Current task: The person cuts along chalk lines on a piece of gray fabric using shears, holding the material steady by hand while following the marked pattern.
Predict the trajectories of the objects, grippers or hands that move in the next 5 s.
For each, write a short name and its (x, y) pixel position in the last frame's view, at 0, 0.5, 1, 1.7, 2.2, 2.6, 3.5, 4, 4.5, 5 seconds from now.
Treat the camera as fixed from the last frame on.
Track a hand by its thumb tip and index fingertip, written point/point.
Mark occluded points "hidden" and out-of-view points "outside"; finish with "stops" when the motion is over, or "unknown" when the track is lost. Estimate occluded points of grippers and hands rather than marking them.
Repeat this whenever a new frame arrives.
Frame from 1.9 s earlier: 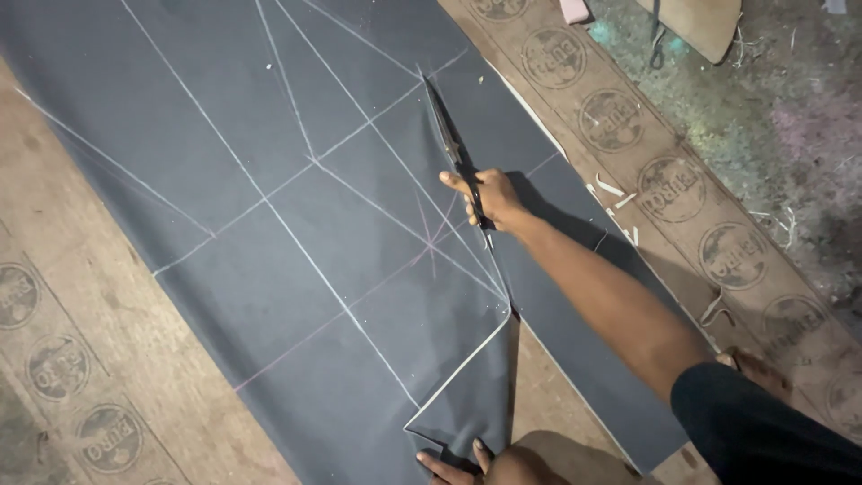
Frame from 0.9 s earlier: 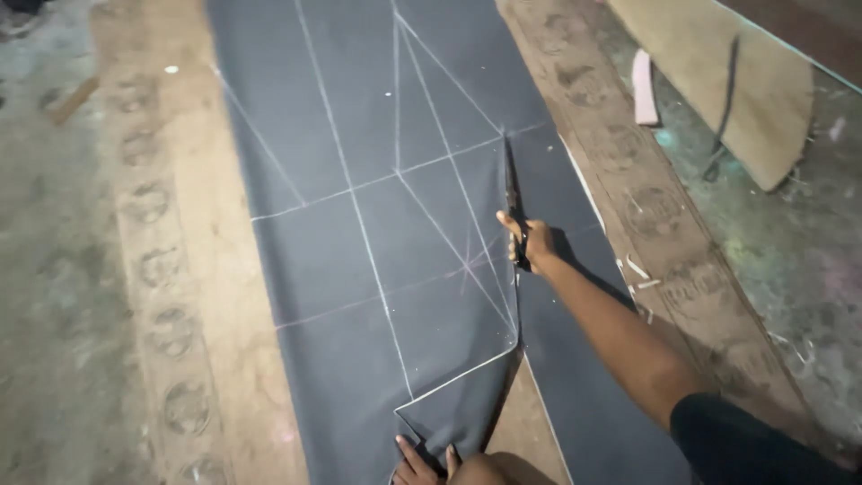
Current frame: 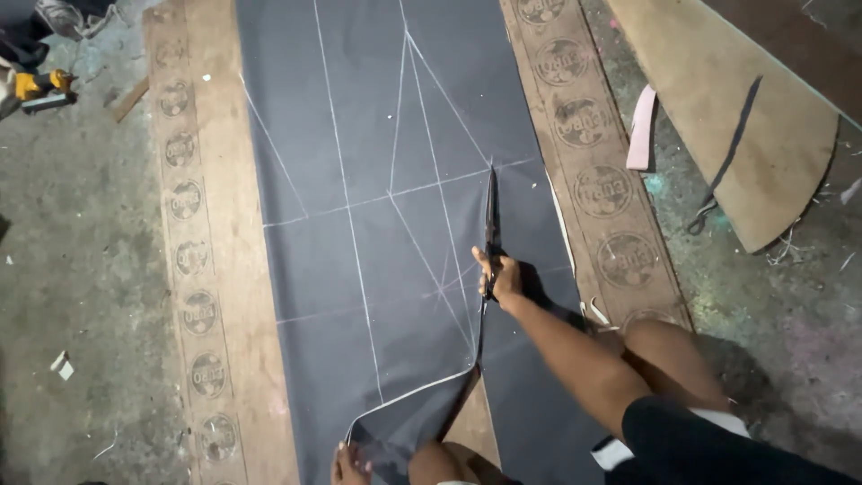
large black-handled shears: (493, 242) (489, 245) (492, 237) (507, 239) (661, 178) (630, 144) (604, 147) (596, 140) stops
gray chalk-marked fabric: (397, 236) (396, 164) stops
left hand: (343, 442)/(339, 438) (418, 301)/(387, 337) (410, 250)/(401, 298) (411, 250)/(400, 293) (407, 269)/(399, 313) (405, 262)/(399, 305) (405, 259)/(397, 301) (408, 265)/(397, 305) stops
right hand: (473, 252)/(486, 271) (479, 264)/(488, 281) (478, 263)/(488, 276) (489, 277)/(504, 282) (699, 188)/(703, 180) (660, 143)/(653, 137) (645, 137)/(634, 134) (628, 141)/(623, 127) (629, 138)/(630, 128) (630, 136)/(632, 123)

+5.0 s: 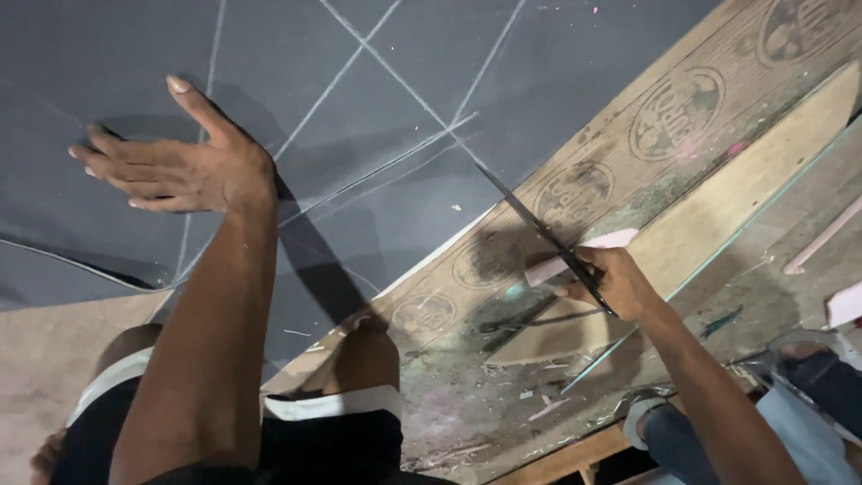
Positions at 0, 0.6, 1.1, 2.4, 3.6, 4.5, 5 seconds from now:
large black-handled shears: (552, 241) (552, 239) (548, 239) (549, 237) (546, 235) (535, 218) (539, 220)
right hand: (560, 292)/(578, 274) (568, 292)/(579, 269) (557, 294)/(563, 270) (556, 288)/(577, 269) (554, 281)/(571, 271) (541, 266)/(566, 257) (543, 266)/(566, 254)

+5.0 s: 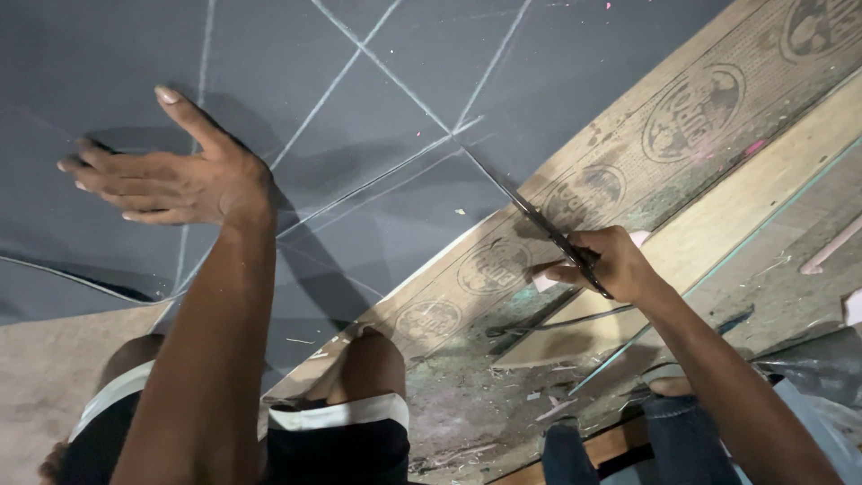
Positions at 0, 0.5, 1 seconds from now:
right hand: (551, 275)/(576, 263) (553, 269)/(588, 266) (557, 282)/(572, 287)

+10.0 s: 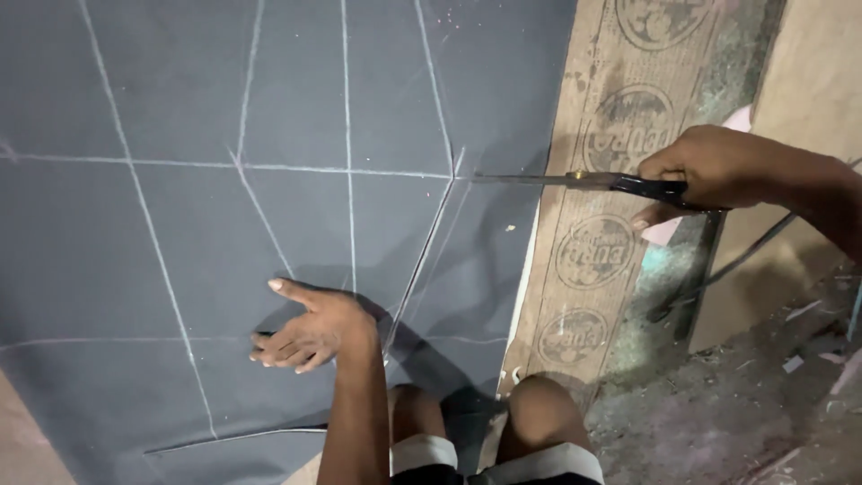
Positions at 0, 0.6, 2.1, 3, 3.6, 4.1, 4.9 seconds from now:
large black-handled shears: (595, 181) (594, 183) (481, 248) (476, 237) (484, 259) (484, 265) (494, 301)
left hand: (272, 279)/(254, 344) (271, 281)/(253, 352) (273, 281)/(255, 339) (272, 281)/(254, 340) (337, 271)/(271, 311) (433, 204)/(414, 185) (438, 197)/(422, 188)
right hand: (638, 226)/(686, 199) (633, 227)/(653, 206) (472, 303)/(491, 312) (458, 286)/(480, 302) (466, 308)/(483, 312) (471, 318)/(487, 322) (486, 356)/(499, 358)

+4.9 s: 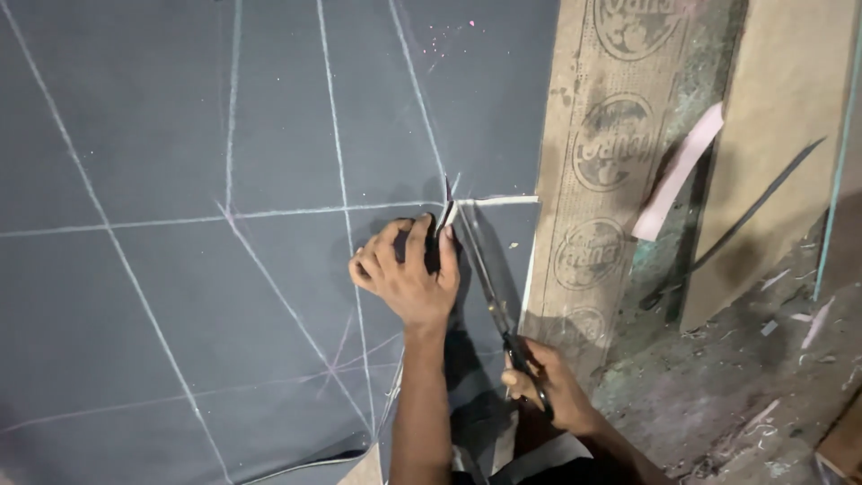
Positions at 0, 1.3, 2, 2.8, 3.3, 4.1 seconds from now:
large black-handled shears: (501, 317) (477, 275) (471, 278) (476, 276) (479, 278) (485, 272)
gray chalk-marked fabric: (256, 222) (234, 221) stops
left hand: (441, 227)/(423, 219) (443, 243)/(431, 205) stops
right hand: (501, 374)/(513, 372) (472, 329)/(484, 331) (461, 322)/(478, 339) (466, 320)/(489, 338) (480, 323)/(489, 331) (483, 317)/(496, 330)

